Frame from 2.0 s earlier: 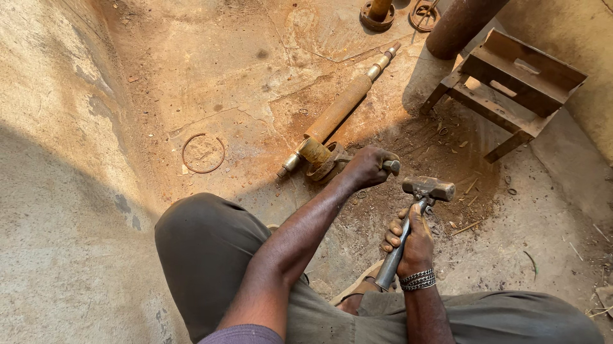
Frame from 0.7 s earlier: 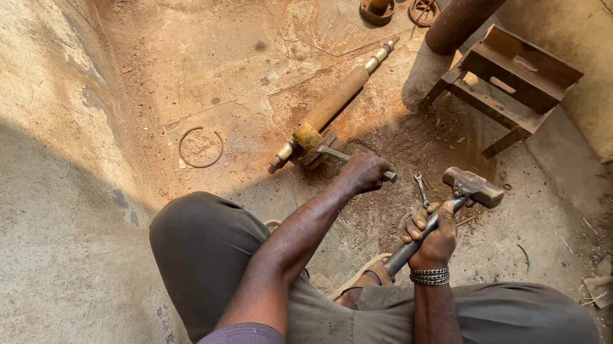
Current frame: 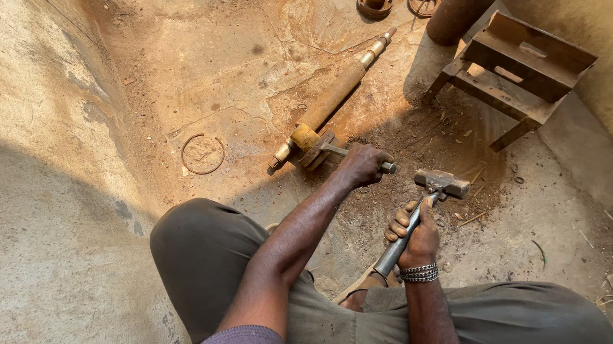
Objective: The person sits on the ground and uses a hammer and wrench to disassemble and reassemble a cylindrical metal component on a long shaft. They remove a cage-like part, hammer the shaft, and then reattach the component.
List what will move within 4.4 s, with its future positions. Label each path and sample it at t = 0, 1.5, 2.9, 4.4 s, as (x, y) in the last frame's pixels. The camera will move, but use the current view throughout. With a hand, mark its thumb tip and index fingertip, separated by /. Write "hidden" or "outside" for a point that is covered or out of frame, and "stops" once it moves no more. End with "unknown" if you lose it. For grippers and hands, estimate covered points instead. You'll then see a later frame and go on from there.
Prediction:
steel-handled hammer: (421, 208) (416, 206) (409, 198) (356, 199)
steel chisel: (356, 157) (354, 154) (349, 157) (313, 126)
left hand: (384, 165)/(386, 169) (380, 165)/(384, 171) (376, 170)/(377, 176) (345, 151)/(337, 162)
right hand: (433, 202)/(411, 209) (427, 202)/(405, 209) (417, 197)/(396, 206) (357, 199)/(350, 209)

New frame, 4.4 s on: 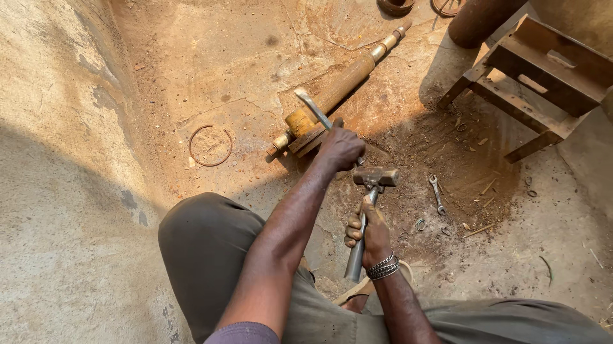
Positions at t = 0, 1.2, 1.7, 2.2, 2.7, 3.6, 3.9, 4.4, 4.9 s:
steel-handled hammer: (369, 203) (496, 210) (455, 190) (458, 192) (449, 192) (450, 187) (456, 196) (463, 200) (457, 194)
steel chisel: (327, 123) (476, 189) (437, 176) (440, 176) (431, 177) (432, 176) (437, 177) (446, 177) (439, 170)
rusty flanged cylindrical component: (306, 131) (319, 124) (317, 140) (355, 159) (351, 155) (356, 159) (356, 159) (356, 159) (352, 152)
long metal shaft: (340, 88) (340, 88) (340, 88) (340, 88) (340, 88) (356, 94) (374, 103) (372, 102) (347, 88)
left hand: (358, 150)/(350, 161) (326, 150)/(309, 122) (341, 147)/(315, 126) (377, 170)/(355, 142) (366, 151)/(343, 138) (296, 154)/(292, 154) (314, 174)/(312, 167) (318, 172)/(314, 171) (337, 154)/(332, 151)
right hand: (369, 203)/(361, 213) (477, 215)/(474, 212) (441, 201)/(439, 198) (442, 200)/(440, 199) (435, 201)/(437, 200) (436, 200)/(434, 198) (442, 205)/(435, 207) (450, 201)/(445, 203) (443, 200)/(439, 201)

